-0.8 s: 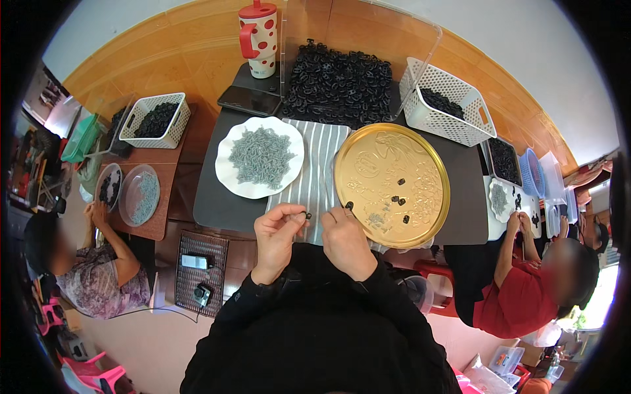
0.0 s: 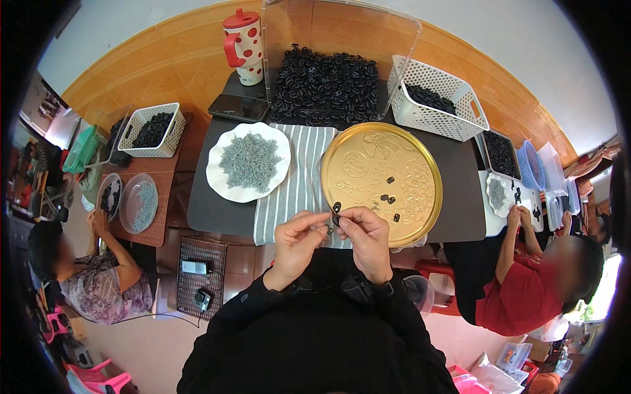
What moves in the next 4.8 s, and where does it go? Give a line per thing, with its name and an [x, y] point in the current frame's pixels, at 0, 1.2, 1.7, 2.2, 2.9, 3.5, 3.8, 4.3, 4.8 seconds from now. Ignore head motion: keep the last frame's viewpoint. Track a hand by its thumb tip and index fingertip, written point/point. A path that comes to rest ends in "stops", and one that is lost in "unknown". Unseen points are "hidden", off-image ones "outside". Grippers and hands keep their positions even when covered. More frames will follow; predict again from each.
right hand: [343, 220]/[340, 213] [340, 223]/[335, 218] [337, 227]/[334, 221] [338, 230]/[335, 223] [333, 235]/[336, 218] [338, 232]/[338, 221] [339, 232]/[338, 223] [335, 235]/[335, 222] [332, 241]/[336, 222]

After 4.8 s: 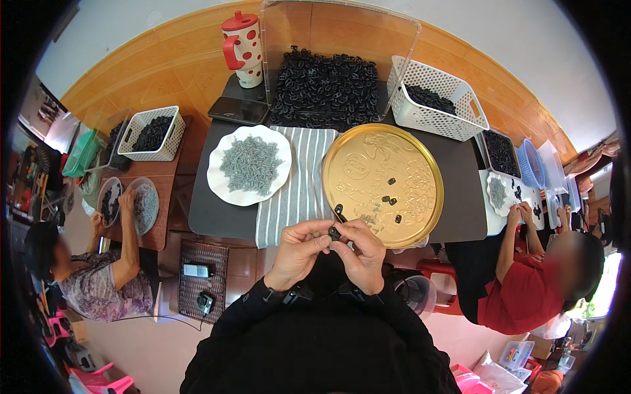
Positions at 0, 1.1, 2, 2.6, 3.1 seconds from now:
small black plastic clip: [339, 208] [339, 208] [341, 212] [344, 219] [348, 225]
left hand: [327, 240]/[331, 223] [334, 240]/[339, 224] [320, 231]/[323, 220] [325, 231]/[329, 223] [318, 218]/[318, 211]
right hand: [334, 243]/[338, 224] [344, 240]/[345, 229] [347, 215]/[343, 210] [349, 230]/[345, 223] [394, 184]/[394, 181]

